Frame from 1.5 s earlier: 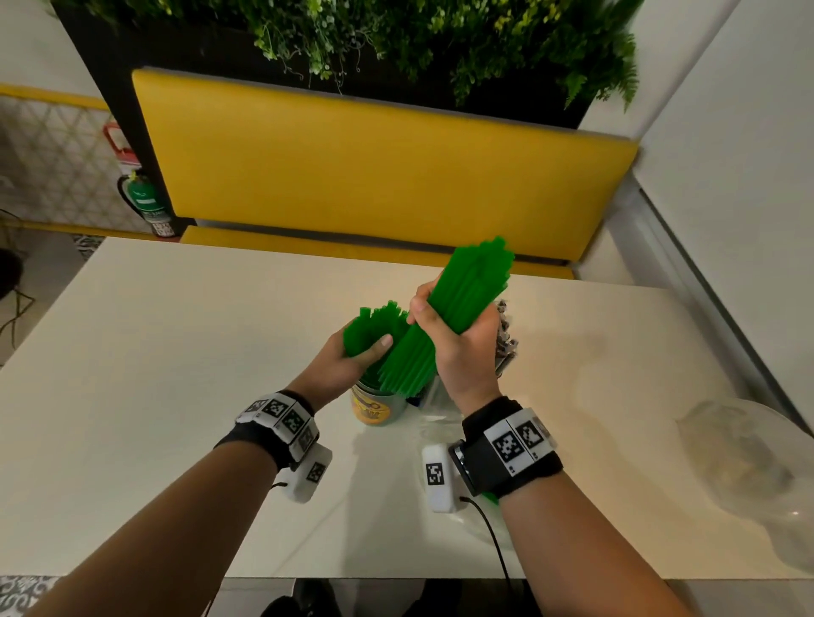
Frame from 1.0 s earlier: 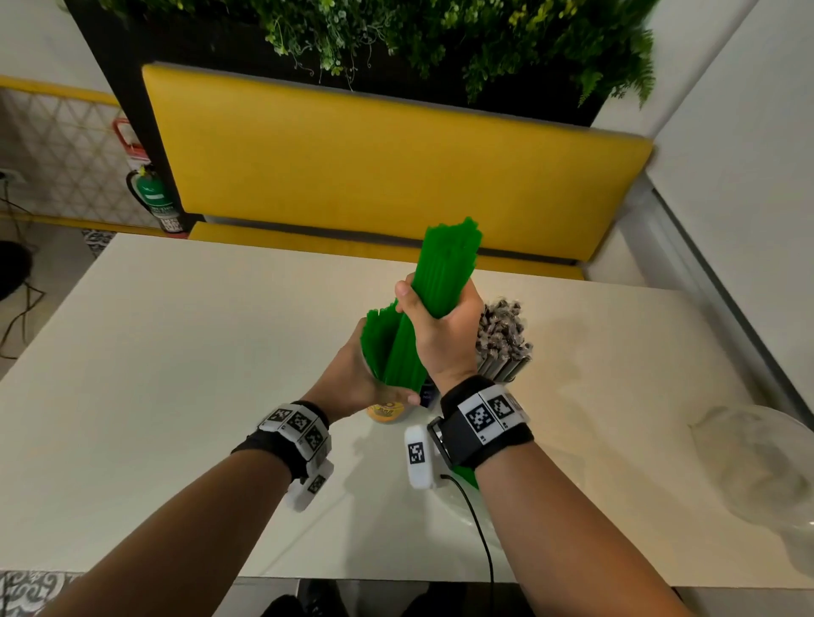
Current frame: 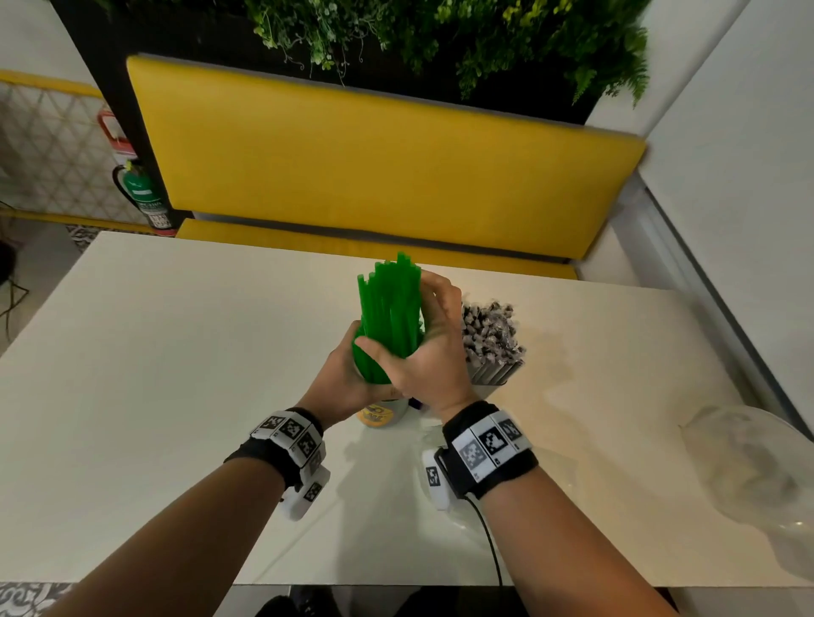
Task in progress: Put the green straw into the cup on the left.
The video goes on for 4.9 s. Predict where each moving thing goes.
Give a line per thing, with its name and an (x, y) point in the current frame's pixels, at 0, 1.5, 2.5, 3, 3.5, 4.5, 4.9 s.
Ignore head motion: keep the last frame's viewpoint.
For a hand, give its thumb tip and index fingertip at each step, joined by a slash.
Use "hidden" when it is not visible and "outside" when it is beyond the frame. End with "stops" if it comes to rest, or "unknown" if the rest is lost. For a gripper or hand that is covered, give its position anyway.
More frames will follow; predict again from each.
thin bundle of green straws: (458, 476) (458, 476) (474, 473) (475, 476) (586, 448) (422, 356) (459, 339)
clear plastic straw bag: (490, 477) (490, 477) (568, 495) (559, 505) (529, 481) (529, 489) (529, 489)
left hand: (410, 387)/(388, 324) (385, 401)/(348, 332) (454, 483)/(455, 441) (444, 460)/(472, 441) (439, 462)/(448, 428) (402, 421)/(392, 440) (394, 383)/(350, 303)
right hand: (363, 335)/(397, 284) (483, 305)/(461, 292) (468, 485)/(474, 455) (471, 483)/(480, 492) (586, 417)/(568, 436) (375, 372)/(378, 387) (434, 324)/(431, 339)

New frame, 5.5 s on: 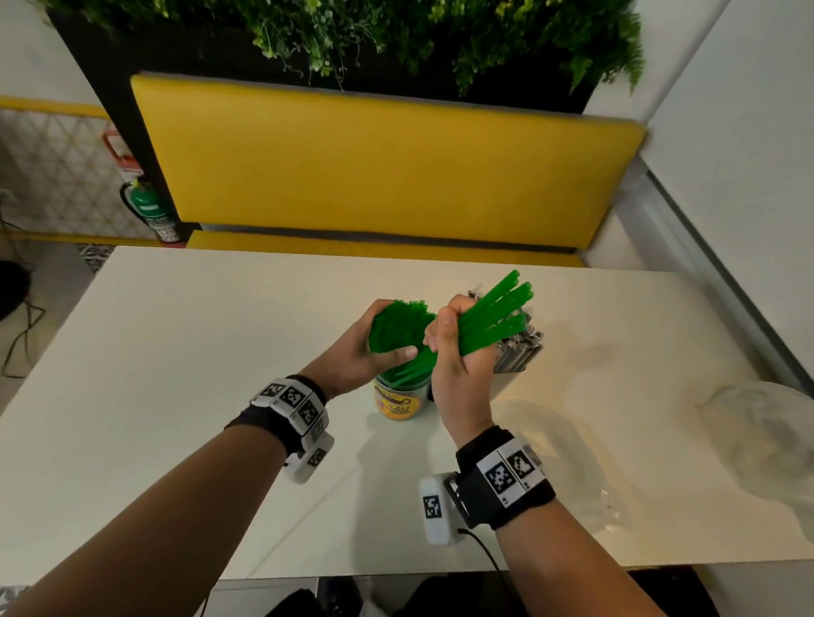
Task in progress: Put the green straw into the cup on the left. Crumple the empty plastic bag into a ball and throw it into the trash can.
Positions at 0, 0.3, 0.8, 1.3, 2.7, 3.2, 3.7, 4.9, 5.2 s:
thin bundle of green straws: (463, 333) (463, 327) (479, 299) (457, 311) hidden hidden hidden hidden hidden
clear plastic straw bag: (560, 461) (560, 461) (560, 461) (560, 461) (560, 461) (560, 461) (560, 461) (739, 408) (748, 398)
left hand: (414, 348)/(408, 315) (422, 391)/(405, 312) (426, 380)/(405, 310) (422, 384)/(400, 309) (422, 381)/(411, 322) (424, 388)/(409, 324) (442, 481)/(419, 462) (736, 411)/(684, 396) (719, 404)/(703, 387)
right hand: (450, 310)/(444, 324) (447, 307)/(440, 317) (450, 286)/(446, 296) (422, 310)/(415, 313) (392, 319)/(403, 279) (382, 331)/(394, 287) (578, 505)/(617, 447) (667, 419)/(678, 399) (689, 431)/(674, 413)

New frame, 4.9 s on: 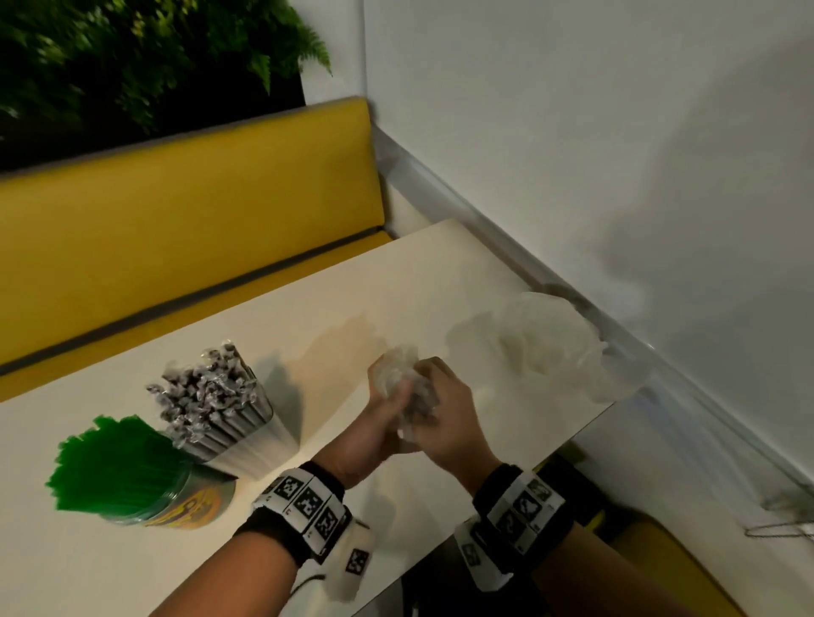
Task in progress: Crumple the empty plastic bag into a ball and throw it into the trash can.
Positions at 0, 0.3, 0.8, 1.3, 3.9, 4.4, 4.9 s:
clear plastic straw bag: (406, 385) (410, 372) (432, 374) (446, 372) hidden hidden hidden
loose crinkled clear plastic bag: (549, 341) (549, 341) (531, 357) (432, 343) hidden hidden hidden
left hand: (418, 381)/(418, 366) (431, 366)/(421, 353) (451, 368)/(440, 362) (447, 346)/(449, 339) unknown
right hand: (408, 398)/(406, 376) (421, 403)/(413, 388) (563, 353)/(553, 327) (435, 359)/(433, 355) unknown

